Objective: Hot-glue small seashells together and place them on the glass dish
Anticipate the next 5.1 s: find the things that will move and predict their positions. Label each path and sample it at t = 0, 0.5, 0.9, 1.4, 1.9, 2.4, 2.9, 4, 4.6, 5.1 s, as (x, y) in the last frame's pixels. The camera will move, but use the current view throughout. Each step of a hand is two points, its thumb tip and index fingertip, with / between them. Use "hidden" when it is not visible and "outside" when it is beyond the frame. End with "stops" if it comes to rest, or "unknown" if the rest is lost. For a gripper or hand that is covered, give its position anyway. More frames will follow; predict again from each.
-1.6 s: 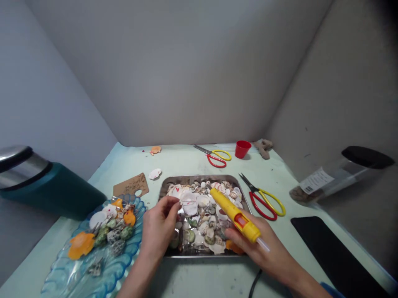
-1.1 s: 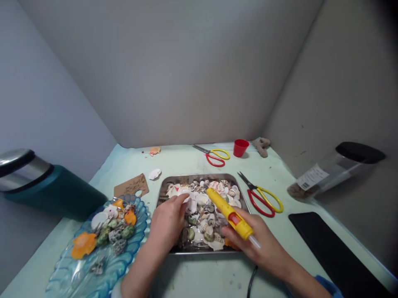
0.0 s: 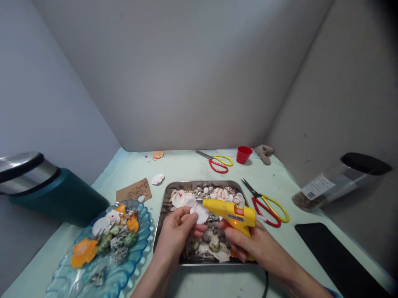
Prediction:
white scallop shell: (199, 214) (197, 214) (196, 213) (197, 214) (194, 214) (190, 216) (195, 214) (190, 213) (188, 212) (187, 210)
left hand: (201, 213)/(198, 214) (199, 213)/(194, 212) (199, 212)/(193, 212) (199, 213)/(195, 214) (201, 213)/(196, 213) (197, 212)/(195, 213) (199, 212)/(197, 217) (189, 206)/(190, 217) (190, 207)/(189, 209) (190, 208)/(188, 211)
right hand: (224, 227)/(220, 231) (222, 231)/(219, 232) (223, 231)/(219, 230) (222, 234)/(219, 233) (223, 233)/(220, 233) (223, 237)/(221, 239) (222, 235)/(217, 231) (224, 237)/(220, 236) (224, 235)/(222, 236) (225, 233)/(222, 235)

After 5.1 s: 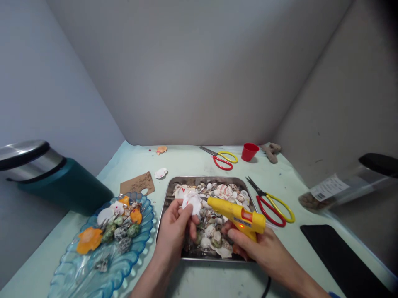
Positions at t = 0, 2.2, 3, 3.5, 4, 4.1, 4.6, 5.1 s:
white scallop shell: (192, 204) (199, 210) stops
left hand: (194, 203)/(191, 206) (204, 209)/(198, 214) (206, 210)/(200, 213) stops
right hand: (229, 230)/(226, 232) (228, 235)/(221, 229) (227, 234)/(219, 219) (228, 233)/(224, 229) (228, 232)/(224, 228) (228, 232)/(225, 230) (228, 233)/(227, 233) (228, 232)/(225, 227)

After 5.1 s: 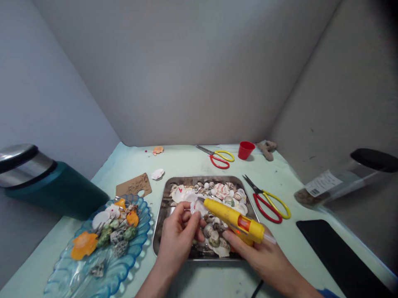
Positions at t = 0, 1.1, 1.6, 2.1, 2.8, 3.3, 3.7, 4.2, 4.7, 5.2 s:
left hand: (202, 211)/(197, 212) (195, 206)/(195, 206) (189, 204)/(192, 206) (192, 206)/(194, 206) (196, 205)/(197, 210) (192, 205)/(192, 213) (191, 206)/(192, 212) (188, 203)/(188, 213) (186, 202)/(187, 211) (190, 204)/(192, 212)
right hand: (225, 231)/(222, 227) (226, 232)/(221, 228) (226, 233)/(220, 224) (226, 233)/(220, 226) (225, 233)/(217, 219) (226, 232)/(219, 218) (225, 233)/(219, 224) (226, 233)/(218, 218) (227, 233)/(219, 222) (226, 233)/(219, 222)

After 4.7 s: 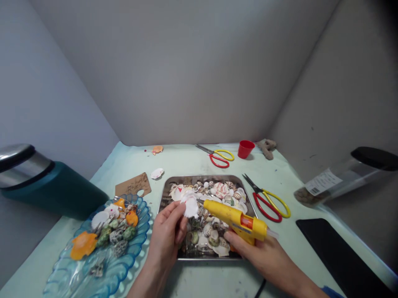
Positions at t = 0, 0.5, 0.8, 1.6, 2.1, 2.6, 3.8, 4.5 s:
left hand: (185, 202)/(186, 210) (189, 203)/(191, 212) (189, 203)/(189, 211) (193, 206)/(193, 213) stops

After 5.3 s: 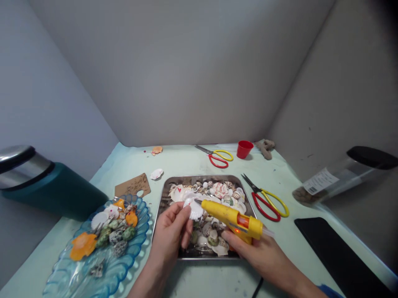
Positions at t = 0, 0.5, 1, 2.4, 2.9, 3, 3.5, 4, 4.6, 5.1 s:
yellow hot glue gun: (235, 219) (236, 218) hidden (218, 198) stops
white scallop shell: (194, 209) (194, 208) (181, 202) (189, 206) (196, 211) (196, 211) (193, 214) (192, 215) stops
left hand: (192, 206)/(192, 213) (190, 205)/(191, 212) (178, 201)/(178, 207) (185, 203)/(187, 208) (195, 210)/(195, 214) (197, 210)/(195, 214) (193, 209)/(193, 213) (193, 209)/(196, 215) (193, 210)/(195, 219) (194, 211)/(197, 211)

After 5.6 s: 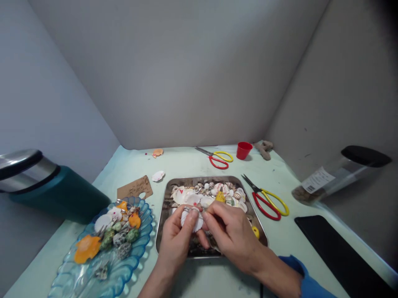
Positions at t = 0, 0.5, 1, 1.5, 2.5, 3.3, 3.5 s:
yellow hot glue gun: (221, 198) (221, 198) (221, 198) (221, 198) (221, 198) (221, 216) (223, 218)
white scallop shell: (193, 219) (194, 219) (198, 218) (201, 224) (203, 224) (195, 215) (192, 212)
thin metal hair clip: (197, 210) (197, 210) (200, 208) (202, 212) (203, 212) (193, 208) (191, 205)
left hand: (197, 211)/(201, 215) (198, 211)/(201, 217) (192, 207)/(197, 207) (198, 212)/(202, 216) (199, 212)/(203, 214) (193, 206)/(192, 206) (189, 206)/(189, 202)
right hand: (208, 214)/(216, 230) (208, 215)/(215, 231) (210, 207)/(217, 220) (210, 207)/(214, 220) (211, 208)/(215, 221) (223, 216)/(229, 214) (231, 230)/(233, 219)

